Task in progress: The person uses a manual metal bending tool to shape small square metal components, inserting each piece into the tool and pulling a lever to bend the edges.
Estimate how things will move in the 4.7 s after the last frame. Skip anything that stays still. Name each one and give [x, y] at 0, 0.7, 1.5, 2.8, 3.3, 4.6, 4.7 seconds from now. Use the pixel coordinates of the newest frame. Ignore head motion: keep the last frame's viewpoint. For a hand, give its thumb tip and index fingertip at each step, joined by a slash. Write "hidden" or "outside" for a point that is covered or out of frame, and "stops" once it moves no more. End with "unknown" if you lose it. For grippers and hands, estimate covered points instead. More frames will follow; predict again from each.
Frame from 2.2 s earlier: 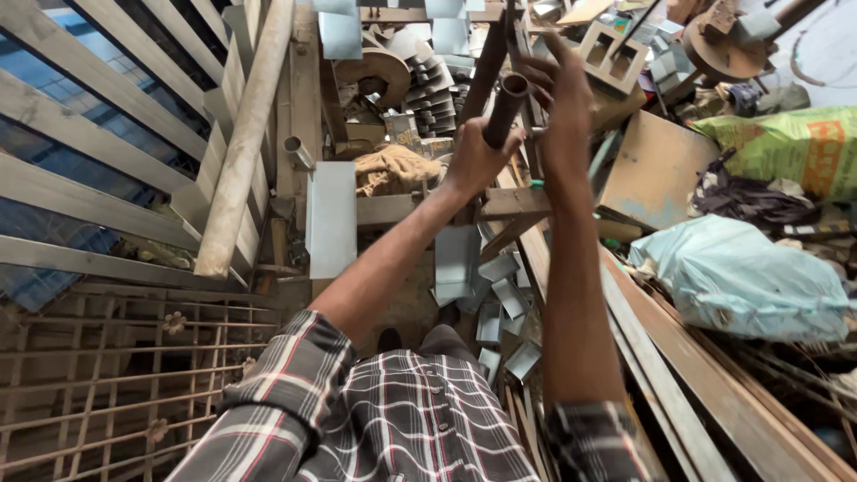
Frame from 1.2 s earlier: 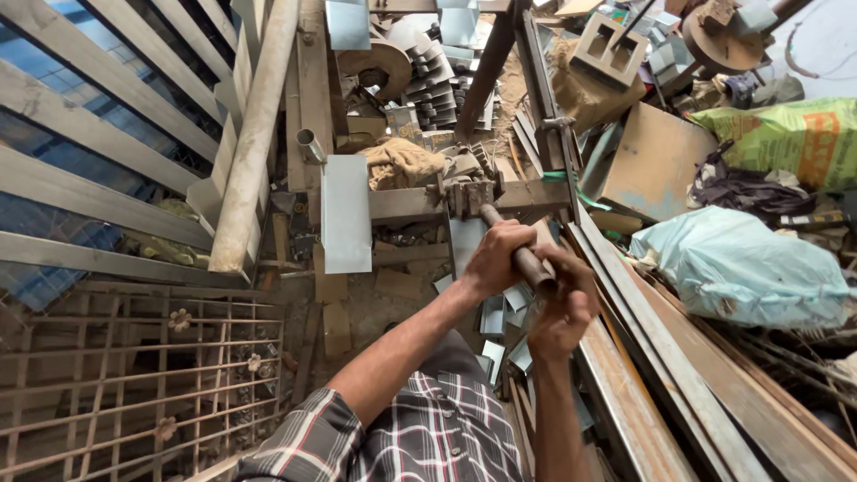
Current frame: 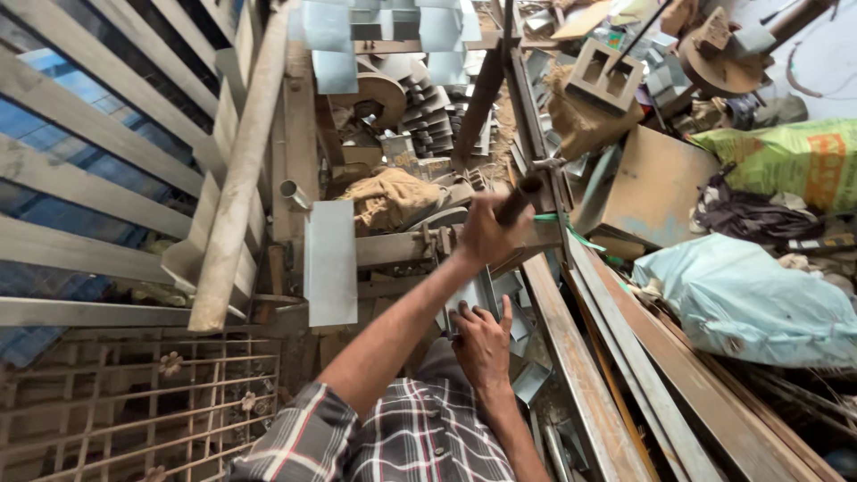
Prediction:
rusty pipe lever of the bending tool: [498, 218] [497, 162] [503, 320] [496, 331] stops
folded sheet-metal piece: [465, 297] [462, 344] hidden hidden hidden hidden hidden
folded sheet-metal piece: [331, 262] [331, 262] [331, 262] [329, 270] [340, 262] [416, 305] [421, 314]
left hand: [532, 209]/[516, 228] [525, 157]/[511, 175] [537, 332]/[513, 325] [318, 280]/[281, 256] [317, 272]/[308, 267] [379, 360]/[375, 285] [369, 318]/[372, 275]
right hand: [463, 334]/[452, 314] [461, 366]/[468, 337] outside/[496, 475] [480, 389]/[469, 378] [479, 364]/[470, 357] [450, 331]/[450, 308] [459, 334]/[460, 307]

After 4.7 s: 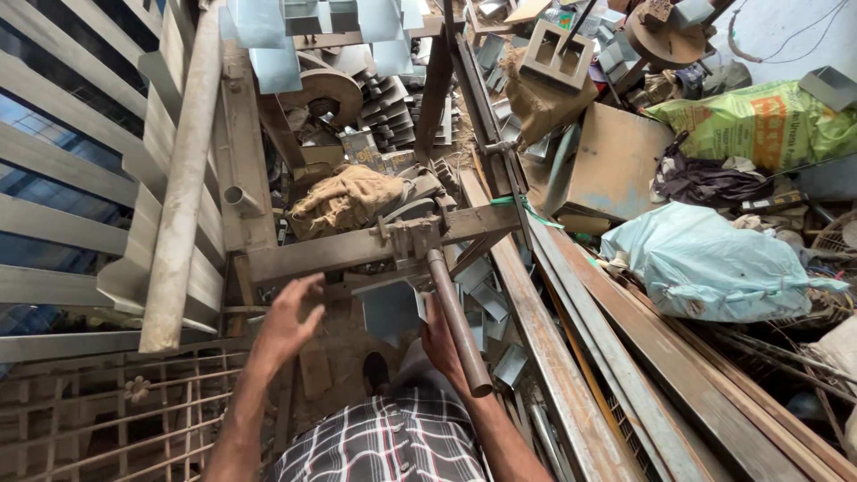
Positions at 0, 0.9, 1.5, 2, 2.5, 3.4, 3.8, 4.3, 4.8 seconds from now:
rusty pipe lever of the bending tool: [457, 319] [459, 303] [425, 137] [413, 124] stops
folded sheet-metal piece: [392, 308] [423, 316] [445, 321] [446, 314] [442, 314] [437, 308] stops
left hand: [332, 320]/[330, 276] [460, 320]/[474, 297] [431, 114]/[419, 111] [422, 90]/[410, 99] stops
right hand: [428, 326]/[426, 298] [482, 342]/[481, 322] [484, 333]/[474, 305] [473, 311]/[472, 300] [468, 309]/[470, 301] [461, 294]/[461, 291] [459, 292]/[459, 282] stops

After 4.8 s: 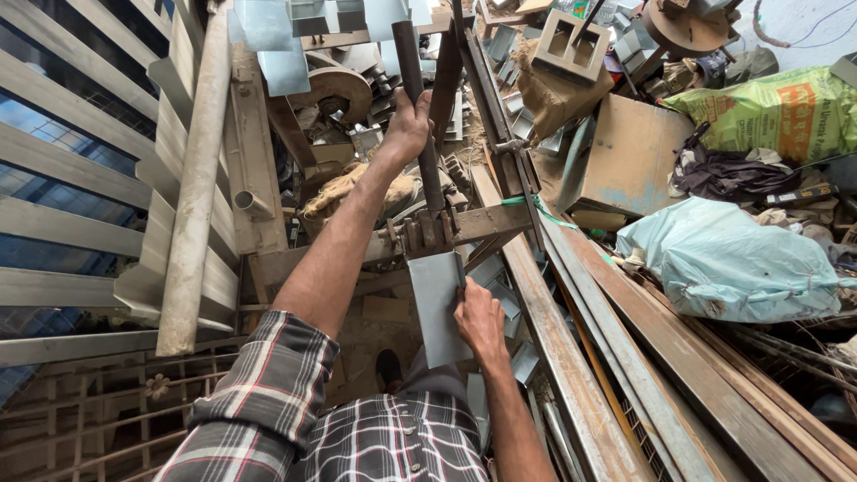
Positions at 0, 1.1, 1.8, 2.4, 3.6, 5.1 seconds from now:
rusty pipe lever of the bending tool: [420, 120] [419, 121] [441, 196] [446, 206] [466, 305] [422, 127]
folded sheet-metal piece: [441, 309] [440, 310] [434, 300] [425, 322] [426, 295] [443, 298]
left hand: [427, 93]/[419, 100] [428, 100]/[419, 102] [464, 202]/[448, 200] [448, 228]/[457, 196] [479, 292]/[466, 298] [437, 127]/[438, 147]
right hand: [463, 295]/[466, 282] [463, 293]/[464, 287] [460, 296]/[463, 285] [465, 125]/[451, 169] [467, 293]/[470, 282] [407, 312]/[434, 300]

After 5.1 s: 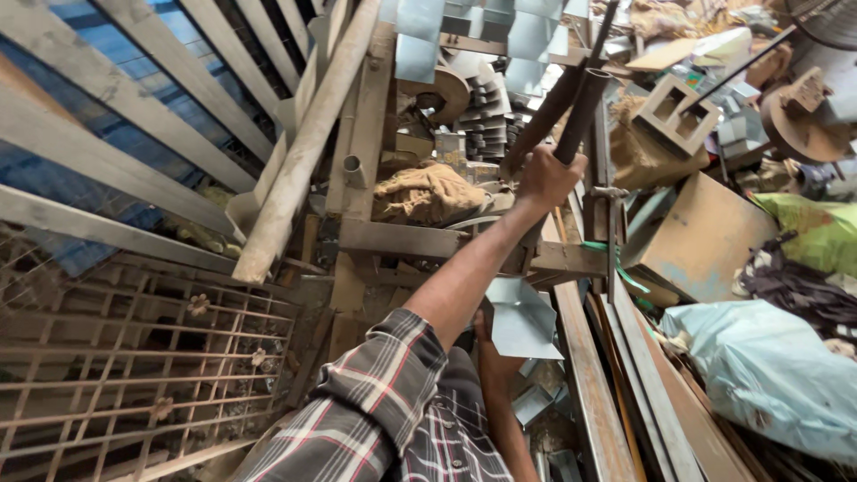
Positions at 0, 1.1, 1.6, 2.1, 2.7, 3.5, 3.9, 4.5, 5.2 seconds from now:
folded sheet-metal piece: [520, 319] [510, 351] [492, 338] [494, 336] [494, 334] [494, 335] [494, 335] [495, 332] [502, 321]
right hand: [479, 319]/[506, 317] [533, 350]/[536, 329] [509, 338]/[507, 320] [514, 336]/[519, 319] [515, 333]/[520, 314] [514, 334]/[518, 315] [513, 333]/[514, 314] [515, 327]/[515, 307] [523, 307]/[524, 289]

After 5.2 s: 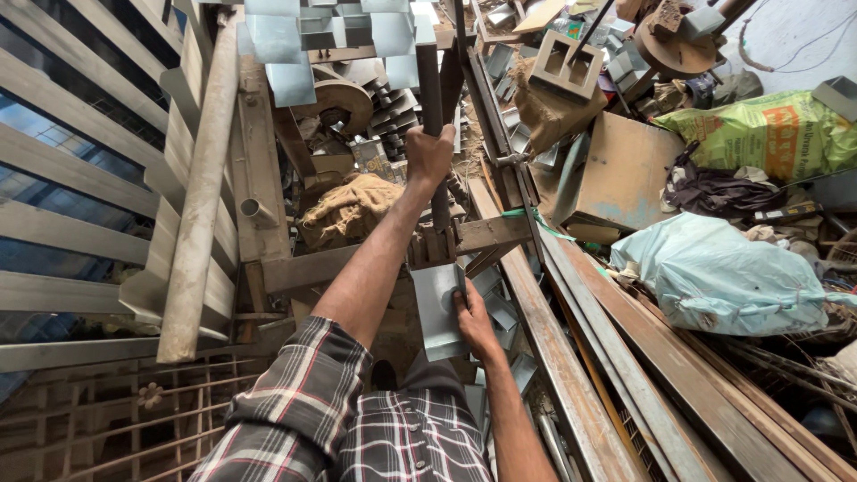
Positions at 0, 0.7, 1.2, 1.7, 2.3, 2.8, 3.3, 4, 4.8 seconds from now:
rusty pipe lever of the bending tool: [434, 137] [434, 164] [447, 212] [451, 235] [455, 354] [440, 376] [427, 320] [442, 275] [474, 224]
folded sheet-metal piece: [441, 311] [437, 310] [430, 304] [430, 304] [430, 304] [430, 304] [430, 304] [422, 291] [465, 414]
left hand: [446, 131]/[448, 148] [451, 160]/[452, 173] [474, 207]/[460, 223] [473, 209]/[464, 207] [484, 293]/[478, 278] [474, 321]/[466, 308] [480, 311]/[462, 306] [475, 285]/[475, 278] [470, 227]/[462, 234]
right hand: [455, 291]/[453, 273] [455, 296]/[456, 284] [494, 217]/[501, 205] [480, 128]/[450, 166] [492, 283]/[474, 317] [501, 354]/[482, 372] [495, 357]/[478, 375] [441, 333]/[440, 329] [451, 440]/[463, 420]

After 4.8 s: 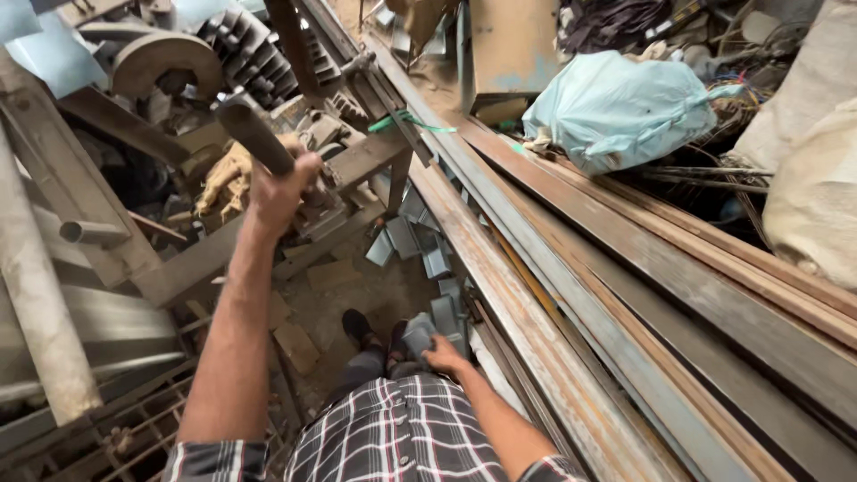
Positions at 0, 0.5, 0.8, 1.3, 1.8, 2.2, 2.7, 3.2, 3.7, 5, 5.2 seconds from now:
rusty pipe lever of the bending tool: [277, 161] [373, 282] [369, 283] [205, 251] [205, 251] [205, 251] [205, 251] [205, 251] [205, 251] [302, 300] [294, 273]
folded sheet-metal piece: [420, 336] [477, 325] hidden hidden hidden hidden hidden hidden hidden hidden hidden
folded sheet-metal piece: hidden hidden hidden hidden outside outside outside outside outside [346, 313] [371, 305]
left hand: [316, 160]/[311, 171] [382, 270]/[361, 269] [379, 268]/[362, 266] [325, 287]/[317, 222] [71, 172]/[55, 175] [96, 175]/[80, 180] [111, 170]/[97, 177] [102, 183]/[85, 190] [121, 160]/[94, 137] [397, 334]/[381, 305] [388, 265]/[370, 282]
right hand: [414, 364]/[422, 341] [477, 317]/[489, 320] [462, 282]/[461, 285] [379, 206]/[376, 197] [159, 98]/[157, 87] outside outside outside outside [381, 302]/[376, 294] [393, 296]/[389, 289]

